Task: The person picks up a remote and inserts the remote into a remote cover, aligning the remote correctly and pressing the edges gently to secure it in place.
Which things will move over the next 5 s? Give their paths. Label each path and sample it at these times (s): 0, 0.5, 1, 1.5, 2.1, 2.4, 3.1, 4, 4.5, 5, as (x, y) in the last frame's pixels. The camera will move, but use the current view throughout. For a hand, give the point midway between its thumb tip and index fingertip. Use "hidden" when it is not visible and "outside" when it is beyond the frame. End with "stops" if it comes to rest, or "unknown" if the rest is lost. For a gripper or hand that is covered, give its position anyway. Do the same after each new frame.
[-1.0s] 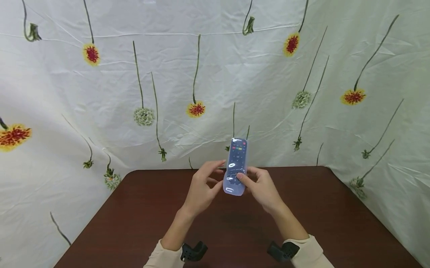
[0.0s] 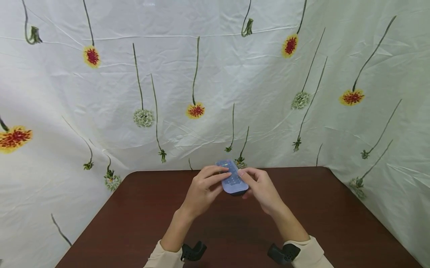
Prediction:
black remote control: (232, 178) (235, 183) (235, 181) (234, 182) (234, 184) (234, 184) (233, 185) (233, 187) (231, 187) (230, 184)
translucent bluish remote cover: (232, 177) (235, 181) (234, 184) (233, 185) (234, 188) (234, 188) (233, 188) (233, 191) (231, 190) (230, 187)
left hand: (220, 179) (223, 182) (225, 186) (225, 185) (223, 181) (220, 176) (218, 176) (216, 181) (214, 173) (217, 170)

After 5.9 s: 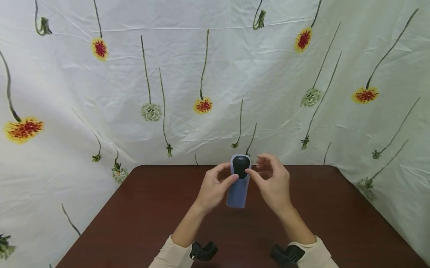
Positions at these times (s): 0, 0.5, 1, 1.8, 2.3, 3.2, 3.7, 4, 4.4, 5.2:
left hand: (230, 171) (231, 171) (232, 172) (234, 173) (231, 172) (231, 172) (230, 173) (224, 167) (224, 174) (218, 182)
right hand: (243, 163) (237, 173) (243, 170) (247, 168) (243, 169) (240, 165) (237, 168) (235, 169) (233, 172) (228, 178)

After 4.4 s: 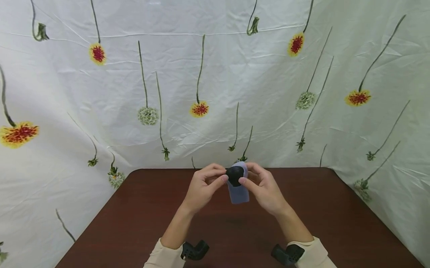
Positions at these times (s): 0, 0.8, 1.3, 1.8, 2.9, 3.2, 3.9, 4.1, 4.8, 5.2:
left hand: (220, 176) (214, 184) (213, 185) (214, 175) (215, 170) (215, 170) (224, 172) stops
right hand: (229, 173) (224, 180) (223, 180) (224, 178) (225, 176) (226, 176) (230, 170) (230, 170) (235, 171) (233, 172)

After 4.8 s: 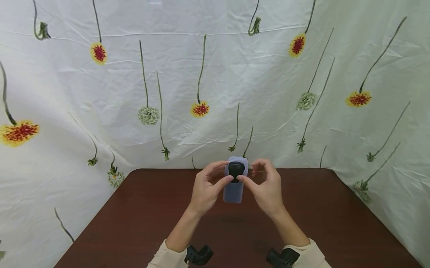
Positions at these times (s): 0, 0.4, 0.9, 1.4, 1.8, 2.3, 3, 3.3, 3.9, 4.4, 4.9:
right hand: (235, 171) (234, 172) (235, 173) (237, 173) (239, 171) (240, 169) (239, 169) (238, 170) (236, 170) (237, 168) (228, 178)

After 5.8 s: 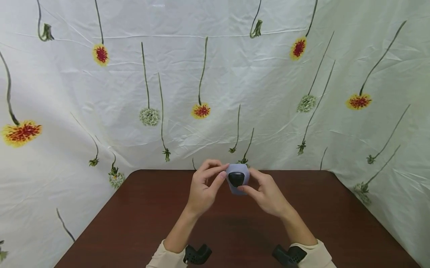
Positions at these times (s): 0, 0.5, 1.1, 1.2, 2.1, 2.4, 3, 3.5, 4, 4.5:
left hand: (218, 170) (222, 174) (222, 178) (221, 178) (216, 172) (216, 172) (215, 169) (222, 173) (223, 178) (224, 177)
right hand: (228, 181) (230, 180) (230, 183) (230, 183) (227, 182) (226, 183) (227, 182) (229, 180) (232, 177) (237, 173)

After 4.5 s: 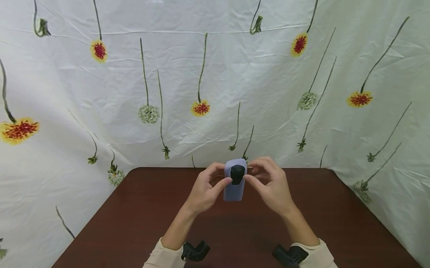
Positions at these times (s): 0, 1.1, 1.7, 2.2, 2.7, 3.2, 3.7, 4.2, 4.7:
black remote control: (235, 179) (238, 184) (238, 183) (238, 181) (237, 183) (234, 185) (234, 185) (236, 185) (235, 189)
translucent bluish remote cover: (234, 181) (236, 186) (237, 183) (237, 180) (236, 183) (234, 186) (234, 186) (236, 185) (235, 190)
left hand: (223, 175) (229, 180) (230, 182) (229, 181) (229, 181) (225, 176) (224, 173) stops
right hand: (237, 172) (241, 173) (243, 172) (242, 173) (241, 173) (239, 172) (235, 170) (229, 174) (227, 179)

